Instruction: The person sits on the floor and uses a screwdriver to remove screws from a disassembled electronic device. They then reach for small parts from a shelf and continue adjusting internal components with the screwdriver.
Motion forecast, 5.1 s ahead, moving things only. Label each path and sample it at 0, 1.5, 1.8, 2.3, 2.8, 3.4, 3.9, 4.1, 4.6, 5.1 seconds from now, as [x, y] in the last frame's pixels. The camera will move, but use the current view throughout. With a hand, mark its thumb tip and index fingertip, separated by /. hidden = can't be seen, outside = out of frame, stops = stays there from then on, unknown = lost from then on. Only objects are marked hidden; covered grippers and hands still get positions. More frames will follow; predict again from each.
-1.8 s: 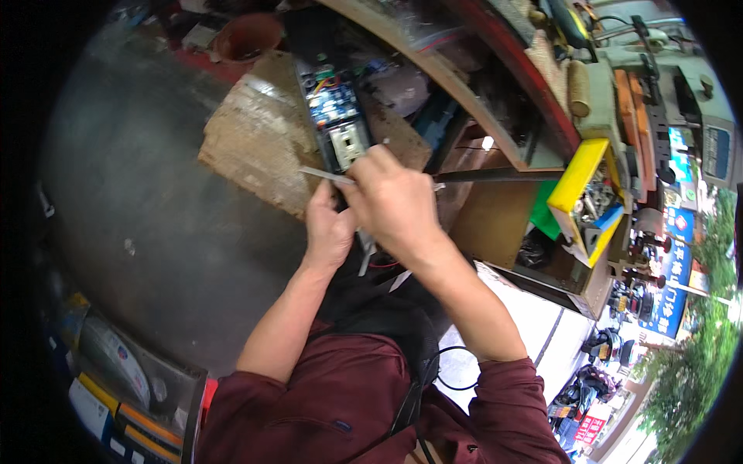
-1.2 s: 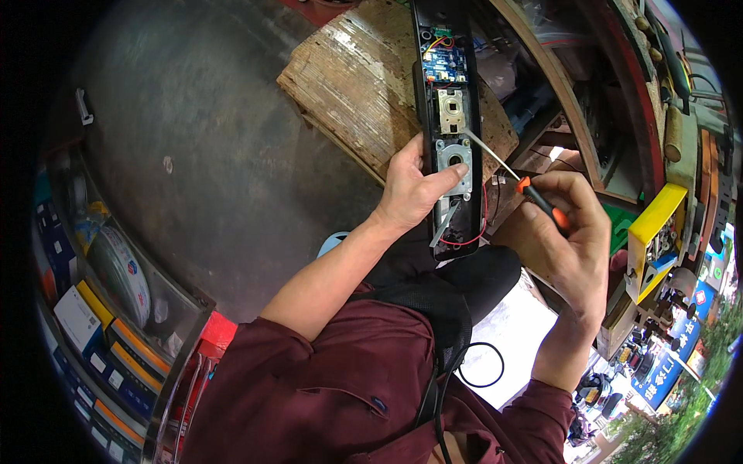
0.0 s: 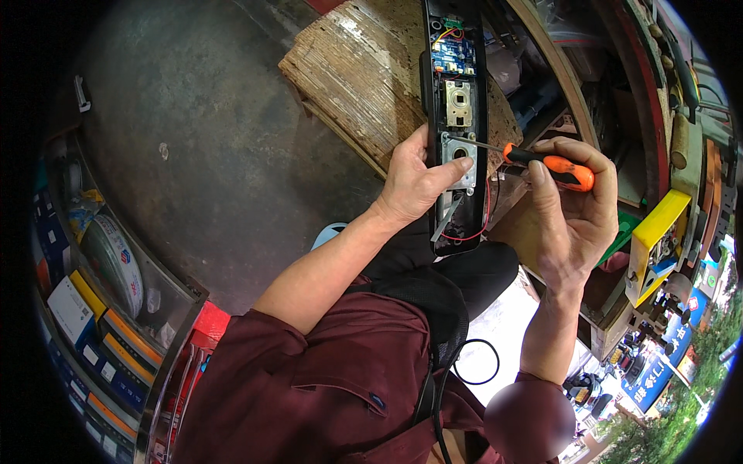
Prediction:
orange and black screwdriver: [513, 154] [501, 138] [500, 135] [500, 137] [504, 143] [500, 138] [502, 138] [495, 138] [499, 145] [489, 147]
right hand: [530, 166]/[558, 143] [507, 134]/[523, 104] [511, 139]/[517, 105] [501, 122]/[516, 91] [510, 133]/[527, 102] [498, 132]/[518, 98] [507, 132]/[523, 104] [515, 140]/[525, 117] [518, 154]/[523, 135] [513, 152]/[505, 130]

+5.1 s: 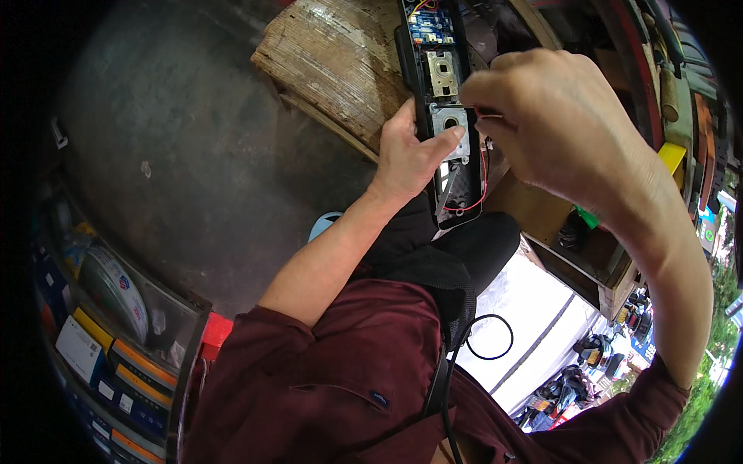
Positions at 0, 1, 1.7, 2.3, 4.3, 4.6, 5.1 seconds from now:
black electronic door lock panel: [441, 73] [445, 74] [444, 76] [425, 70] stops
orange and black screwdriver: [481, 113] [453, 108] [468, 111] [596, 297] [558, 282] [610, 329] [658, 316]
left hand: [460, 128]/[453, 107] [459, 146]/[454, 106] [453, 138]/[451, 107] [433, 130]/[437, 97] [424, 115]/[428, 91] stops
right hand: [506, 115]/[495, 94] [445, 121]/[450, 108] [455, 123]/[462, 118] [594, 264]/[582, 266] [552, 305]/[570, 290] [634, 332]/[642, 289] [649, 314]/[660, 301]

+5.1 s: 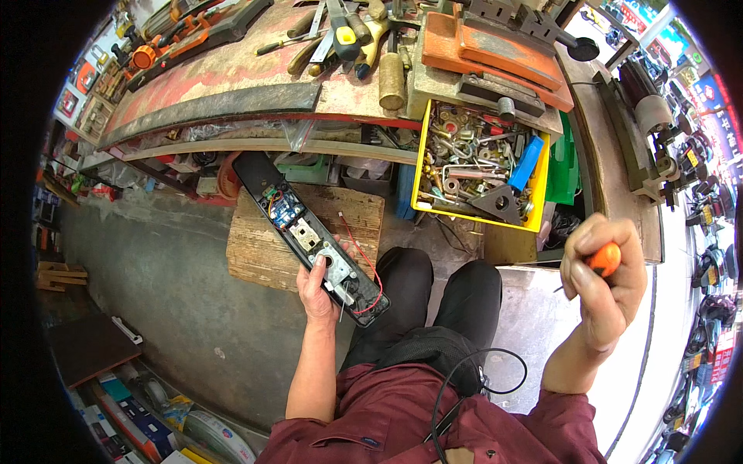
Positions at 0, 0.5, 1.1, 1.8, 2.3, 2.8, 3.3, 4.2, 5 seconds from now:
orange and black screwdriver: [598, 264] [492, 187] [517, 207] [502, 197] [530, 185] [510, 272] [496, 285] [506, 261] [510, 248]
right hand: [579, 275]/[585, 247] [504, 200]/[455, 153] [523, 221]/[470, 175] [510, 213]/[468, 159] [522, 191]/[491, 156] [487, 268]/[490, 257] [460, 279]/[469, 273] [464, 239]/[472, 232] [470, 228]/[471, 226]

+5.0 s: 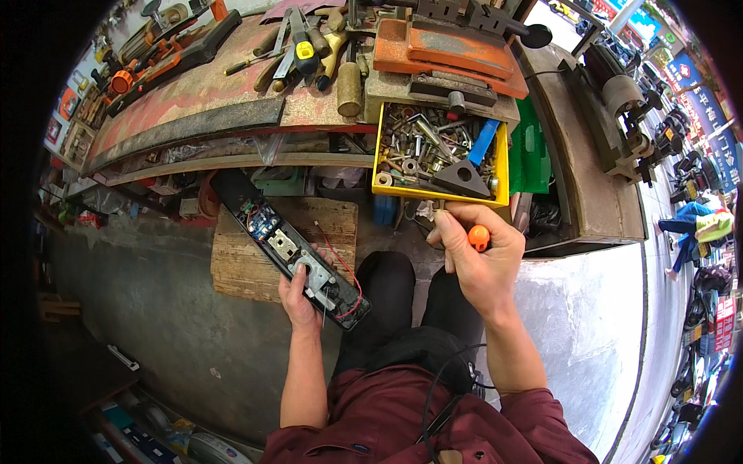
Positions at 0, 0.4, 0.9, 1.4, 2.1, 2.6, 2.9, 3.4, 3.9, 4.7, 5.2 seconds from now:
orange and black screwdriver: [478, 238] [528, 163] [483, 134] [512, 251] [478, 173] [484, 184] [480, 152] [481, 187] [488, 192] [473, 170] [432, 229]
yellow parts drawer: [441, 153] [436, 153] [436, 153] [436, 153] [445, 130] [448, 134] [443, 124] [439, 136] [440, 133] [444, 126] [429, 111]
blue plastic piece: [483, 142] [482, 143] [443, 122] [449, 121] [449, 121] [449, 121] [449, 121] [449, 121] hidden hidden hidden
right hand: [436, 222]/[438, 220] [507, 154]/[504, 136] [456, 133]/[485, 135] [458, 241]/[471, 225] [439, 152]/[434, 167] [446, 161]/[439, 180] [443, 133]/[439, 156] [439, 160]/[438, 174] [451, 177]/[472, 130] [436, 152]/[450, 158] [404, 229]/[406, 227]

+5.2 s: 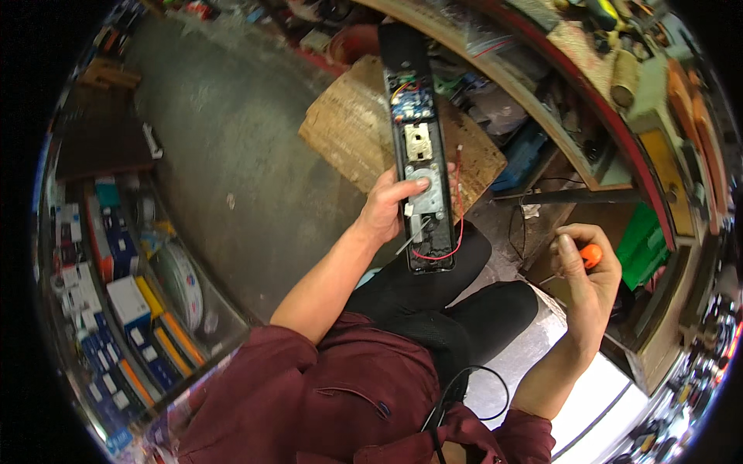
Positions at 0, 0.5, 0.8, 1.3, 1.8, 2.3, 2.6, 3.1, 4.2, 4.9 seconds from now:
black electronic door lock panel: [418, 142] [396, 152] [231, 171] hidden hidden hidden hidden hidden hidden hidden
orange and black screwdriver: [582, 260] [596, 256] [645, 318] hidden hidden hidden hidden hidden hidden hidden
left hand: [427, 182]/[443, 160] [418, 205]/[425, 171] [235, 294]/[307, 197] unknown
right hand: [562, 237]/[561, 235] [573, 239]/[567, 243] [657, 266]/[639, 271] unknown

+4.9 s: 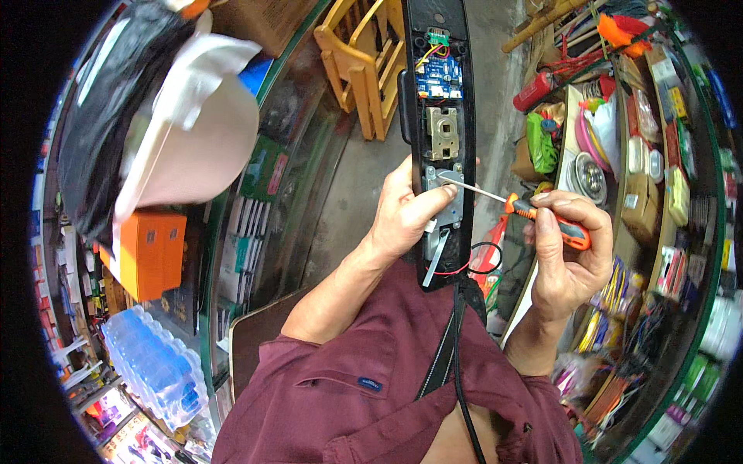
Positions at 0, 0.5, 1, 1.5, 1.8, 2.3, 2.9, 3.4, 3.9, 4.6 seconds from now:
black electronic door lock panel: [441, 132] [489, 14] outside outside outside outside outside outside outside outside
orange and black screwdriver: [513, 204] [544, 31] outside outside outside outside outside outside outside outside
left hand: [450, 188]/[461, 164] [502, 41]/[506, 36] outside outside outside outside outside outside outside outside
right hand: [536, 214]/[556, 205] [558, 37]/[569, 29] outside outside outside outside outside outside outside outside

